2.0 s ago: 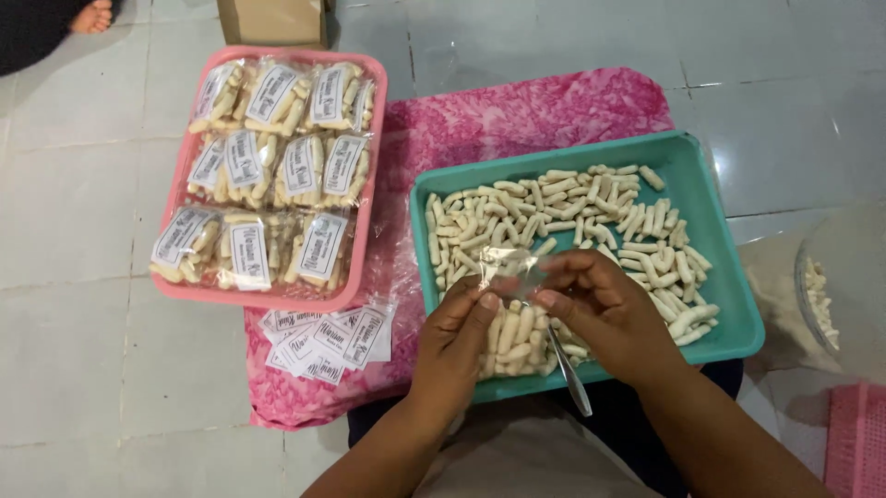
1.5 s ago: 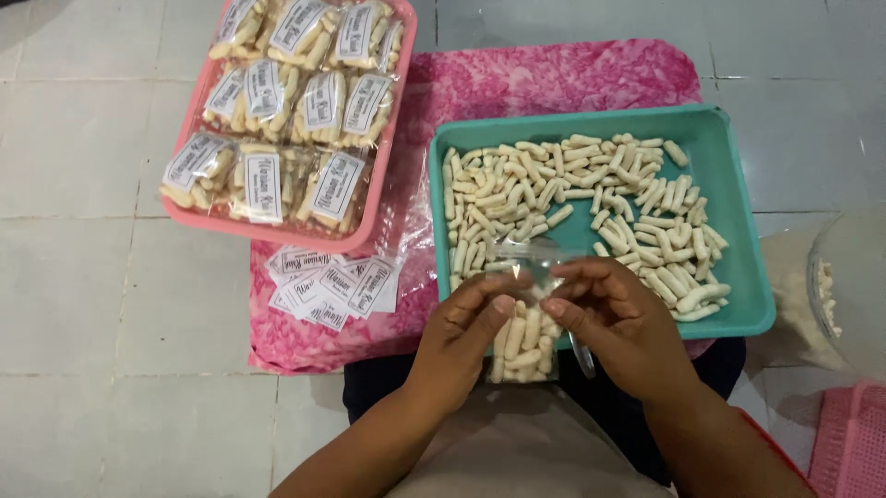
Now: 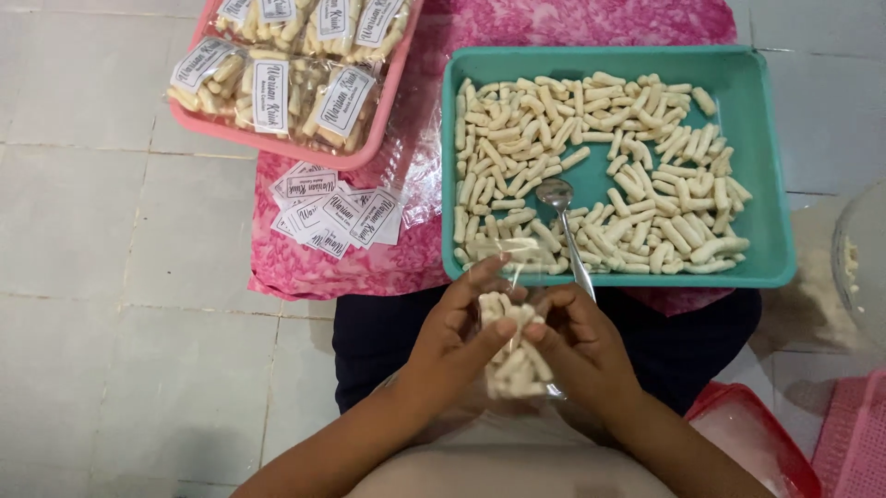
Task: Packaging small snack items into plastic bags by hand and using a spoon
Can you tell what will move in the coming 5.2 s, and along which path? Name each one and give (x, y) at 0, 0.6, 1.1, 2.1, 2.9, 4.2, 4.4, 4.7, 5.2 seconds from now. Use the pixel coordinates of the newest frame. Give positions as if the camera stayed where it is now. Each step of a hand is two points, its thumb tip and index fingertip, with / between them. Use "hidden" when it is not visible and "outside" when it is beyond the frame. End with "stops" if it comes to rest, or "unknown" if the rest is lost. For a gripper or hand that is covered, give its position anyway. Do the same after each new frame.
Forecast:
clear bag filled with snack sticks: (514, 339) (525, 325) (515, 319) (533, 346) (520, 362) (421, 323) (367, 304) (358, 307) (357, 303)
white printed paper label: (372, 219) (372, 219) (372, 219) (372, 219) (372, 219) (372, 219) (372, 219) (386, 210) (389, 205)
left hand: (508, 327)/(506, 259) (531, 330)/(526, 263) (513, 322)/(507, 259) (522, 348)/(529, 296) (519, 367)/(527, 285) (422, 353)/(435, 315) (373, 315)/(378, 295) (363, 316)/(369, 289) (362, 313)/(368, 284)
right hand: (530, 334)/(535, 321) (549, 340)/(537, 303) (561, 333)/(540, 306) (564, 324)/(554, 311) (545, 336)/(544, 317) (429, 273)/(408, 229) (408, 238)/(382, 216) (411, 215)/(398, 190) (417, 214)/(397, 190)

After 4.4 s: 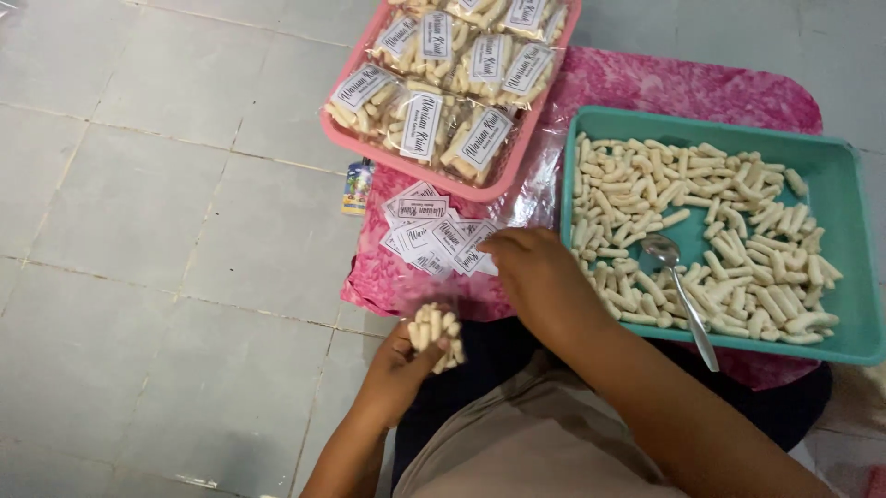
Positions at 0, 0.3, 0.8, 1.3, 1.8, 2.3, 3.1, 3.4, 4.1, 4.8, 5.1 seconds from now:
clear bag filled with snack sticks: (435, 333) (427, 335) (427, 331) (443, 337) (496, 373) (506, 399) (505, 392) (499, 393) (497, 393) (499, 395) (508, 374)
white printed paper label: (475, 246) (463, 245) (467, 241) (502, 240) (551, 314) (541, 371) (528, 370) (515, 379) (500, 395) (506, 413) (514, 395)
left hand: (441, 345)/(444, 326) (435, 345)/(438, 319) (434, 342)/(438, 314) (449, 353)/(453, 331) (499, 401)/(513, 366) (507, 418)/(520, 382) (493, 437)/(517, 375) (490, 426)/(518, 377) (474, 435)/(512, 369) (482, 427)/(508, 367) (501, 411)/(513, 355)
right hand: (503, 274)/(481, 251) (485, 253)/(475, 228) (491, 253)/(474, 228) (529, 248)/(519, 228) (577, 296)/(556, 297) (554, 350)/(529, 363) (554, 371)/(513, 347) (541, 367)/(526, 354) (538, 380)/(527, 371) (538, 397)/(522, 396) (599, 372)/(602, 343)

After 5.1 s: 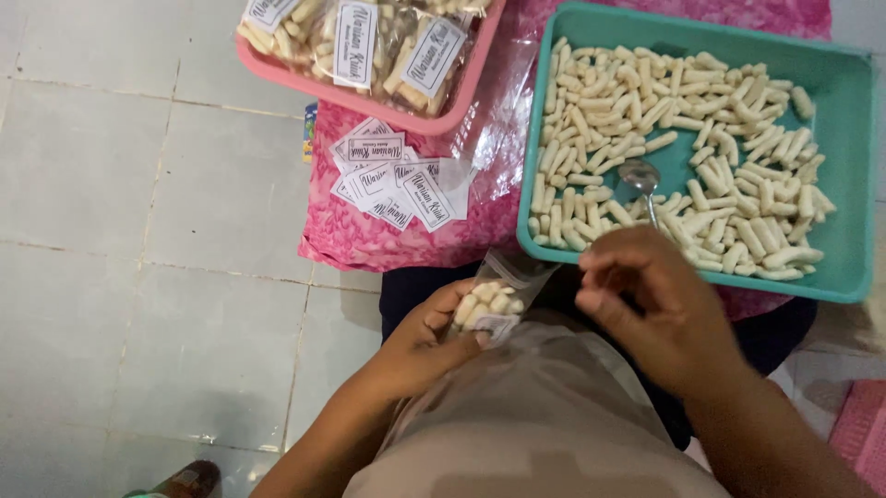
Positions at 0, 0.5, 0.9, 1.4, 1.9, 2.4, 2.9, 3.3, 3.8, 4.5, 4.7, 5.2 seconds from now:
clear bag filled with snack sticks: (490, 307) (553, 325) (573, 349) (574, 350) (564, 353) (557, 352) (558, 357) (562, 365) (580, 363) (442, 159) outside outside
white printed paper label: (496, 329) (534, 350) (571, 369) (573, 359) (569, 366) (565, 373) (564, 374) (568, 377) (583, 369) (451, 158) outside outside
left hand: (483, 345)/(496, 287) (549, 361)/(562, 301) (570, 319)/(568, 309) (570, 324)/(570, 317) (545, 319)/(544, 311) (539, 325)/(524, 265) (537, 321)/(548, 310) (553, 354)/(553, 332) (564, 381)/(563, 320) (441, 194)/(421, 152) outside outside
right hand: (586, 302)/(590, 271) (603, 339)/(626, 272) (611, 339)/(631, 269) (595, 341)/(617, 273) (608, 342)/(591, 331) (586, 342)/(577, 324) (590, 346)/(578, 324) (592, 347)/(592, 336) (604, 326)/(604, 311) (628, 308)/(637, 275) (624, 308)/(639, 280) (608, 300)/(606, 284)

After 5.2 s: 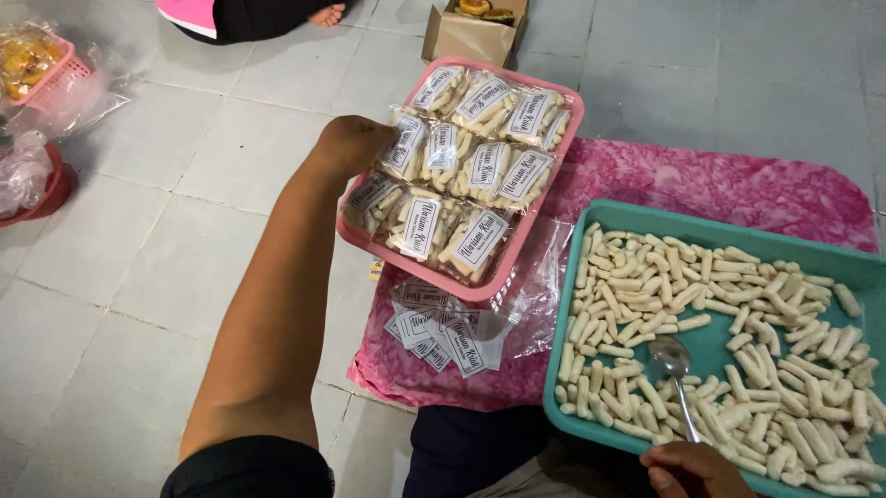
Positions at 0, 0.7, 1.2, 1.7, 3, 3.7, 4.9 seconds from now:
empty clear plastic bag: hidden hidden (551, 290) (551, 290) (538, 286) (535, 311) (548, 300)
left hand: (391, 137)/(386, 146) (428, 130)/(402, 82) (495, 367)/(488, 322) (544, 325)/(538, 283) (533, 337)/(530, 327) (522, 358)/(518, 351) (557, 365)/(568, 353)
right hand: (658, 478)/(656, 458) (663, 483)/(661, 467) outside/(661, 485) outside outside (636, 462)/(626, 431) (569, 332)/(569, 287)

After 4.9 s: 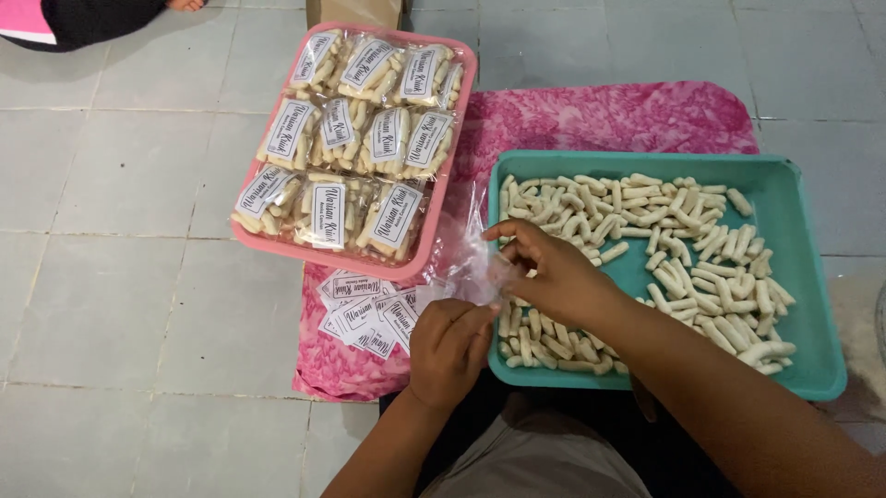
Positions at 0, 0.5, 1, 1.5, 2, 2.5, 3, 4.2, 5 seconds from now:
empty clear plastic bag: (471, 256) (550, 174) (581, 232) (556, 286) (558, 269) (611, 249) (584, 313) (572, 316) (565, 301)
left hand: (489, 316)/(496, 303) (480, 292)/(483, 282) (476, 321)/(484, 279) (542, 308)/(540, 294) (574, 331)/(569, 331) (591, 338)/(583, 312) (546, 307)/(571, 299) (559, 312)/(557, 347) (553, 317)/(562, 321)
right hand: (500, 282)/(494, 238) (567, 211)/(561, 177) (621, 267)/(600, 245) (602, 326)/(574, 299) (598, 332)/(593, 332) (641, 323)/(631, 301) (633, 333)/(635, 314) (604, 357)/(620, 324) (608, 342)/(613, 302)

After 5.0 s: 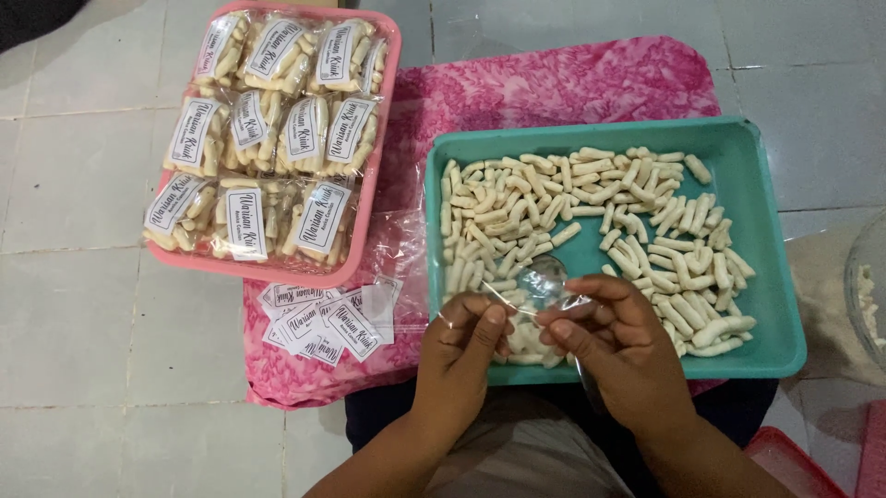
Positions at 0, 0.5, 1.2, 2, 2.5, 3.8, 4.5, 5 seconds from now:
empty clear plastic bag: (509, 297) (506, 279) (517, 287) (497, 308) (491, 301) (509, 314) (516, 333) (493, 330)
left hand: (498, 316)/(510, 318) (543, 363)/(527, 319) (547, 369)/(533, 332) (512, 335)/(503, 323) (531, 361)/(528, 348) (491, 329)/(494, 320) (516, 389)/(484, 242) (463, 302)/(458, 244)
right hand: (562, 334)/(568, 289) (552, 351)/(541, 337) (557, 356)/(548, 348) (561, 360)/(558, 347) (547, 351)/(527, 319) (596, 365)/(544, 351) (558, 368)/(528, 385) (543, 391)/(495, 379)

